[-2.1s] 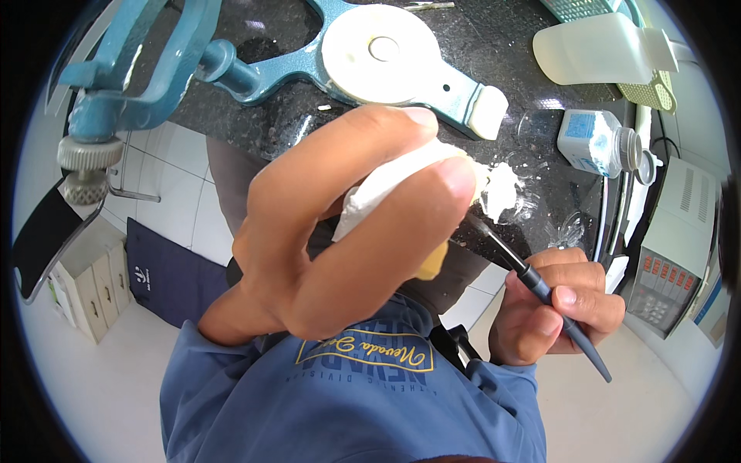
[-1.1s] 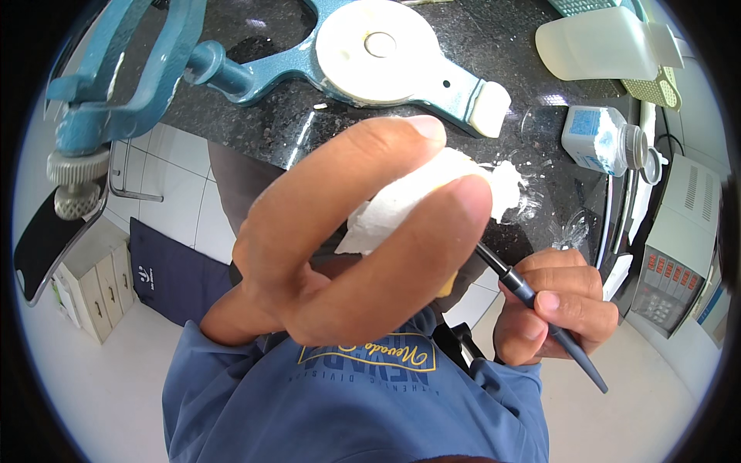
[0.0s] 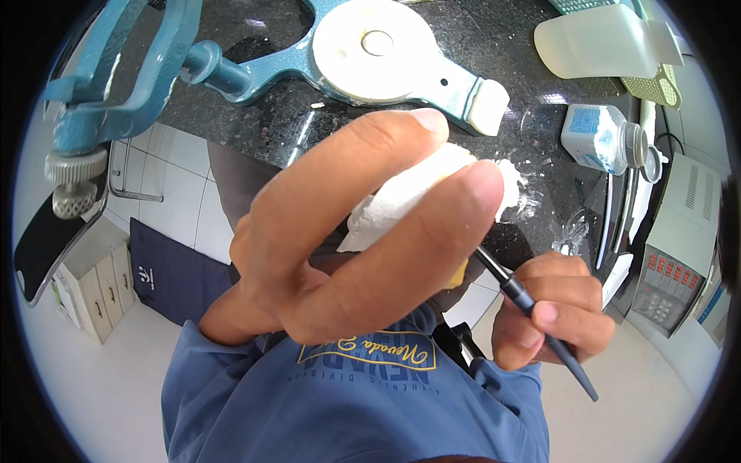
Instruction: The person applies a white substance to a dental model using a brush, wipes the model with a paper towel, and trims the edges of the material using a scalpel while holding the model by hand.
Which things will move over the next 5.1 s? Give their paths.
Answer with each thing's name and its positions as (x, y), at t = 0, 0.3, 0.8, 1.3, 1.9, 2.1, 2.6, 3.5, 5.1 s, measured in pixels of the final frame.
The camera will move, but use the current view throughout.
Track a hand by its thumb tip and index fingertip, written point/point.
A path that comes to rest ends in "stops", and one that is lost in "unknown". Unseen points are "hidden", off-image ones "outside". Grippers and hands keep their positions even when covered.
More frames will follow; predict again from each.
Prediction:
yellow dental model with white base: (424, 205) (423, 206) (424, 205) (425, 206) (409, 206) (405, 210) (413, 210) (423, 207) (429, 195)
dark-handled brush: (528, 306) (532, 299) (531, 299) (528, 306) (547, 295) (545, 297) (541, 293) (538, 304) (532, 308)
left hand: (446, 221)/(482, 161) (456, 234)/(485, 171) (454, 227)/(481, 157) (454, 227)/(480, 156) (442, 230)/(455, 159) (434, 225)/(429, 168) (439, 229)/(442, 142) (448, 228)/(459, 107) (447, 238)/(439, 14)
right hand: (507, 331)/(544, 304) (511, 303)/(542, 293) (506, 303)/(538, 296) (509, 313)/(538, 306) (534, 335)/(566, 299) (526, 321)/(557, 293) (525, 343)/(559, 294) (522, 332)/(553, 305) (507, 324)/(544, 318)

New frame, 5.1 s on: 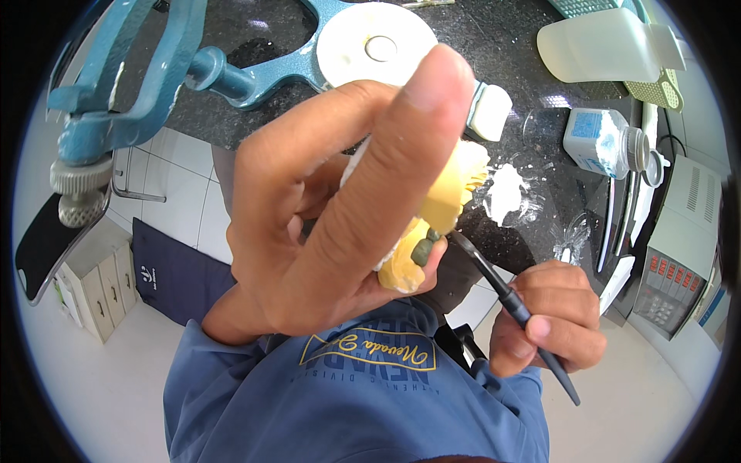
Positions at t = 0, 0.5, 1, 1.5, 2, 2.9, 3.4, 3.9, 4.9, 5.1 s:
yellow dental model with white base: (424, 208) (377, 219) (497, 282) (535, 278) (572, 294) (547, 316) (537, 323) (531, 321) stops
dark-handled brush: (520, 314) (665, 365) (628, 221) (624, 204) stops
folded white paper towel: hidden (644, 197) (644, 197) (628, 170) (665, 211) (573, 253) (555, 277) stops
left hand: (443, 245)/(429, 45) (418, 255)/(255, 87) (515, 321)/(478, 171) (531, 304)/(557, 195) (554, 329)/(599, 225) (539, 345)/(568, 249) (535, 351)/(561, 271) (534, 351)/(555, 270) (532, 344)/(555, 259) (530, 346)/(554, 261)
right hand: (501, 327)/(536, 321) (614, 393)/(638, 369) (609, 224)/(630, 204) (631, 226)/(645, 210) (676, 237)/(671, 229) (593, 328)/(602, 308) (576, 359)/(575, 331) (572, 367)/(569, 337) stops

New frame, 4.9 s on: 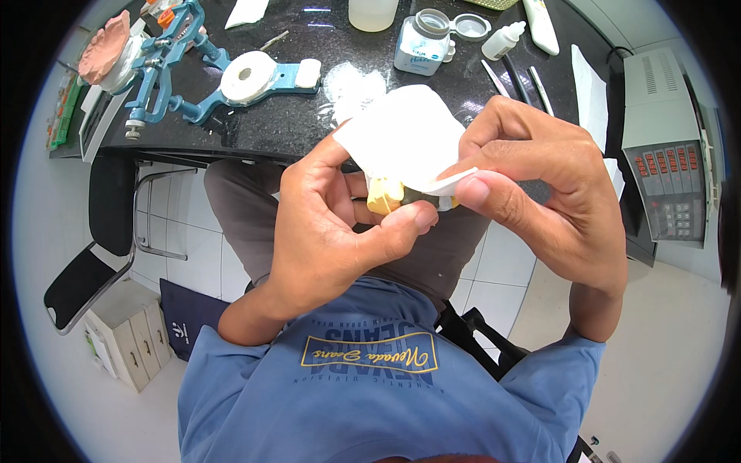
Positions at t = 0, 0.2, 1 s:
yellow dental model with white base: (405, 185) (405, 186) (384, 185)
folded white paper towel: (404, 137) (404, 137) (409, 159)
right hand: (458, 200)/(450, 177) (460, 206)/(448, 177) (481, 219)/(457, 183)

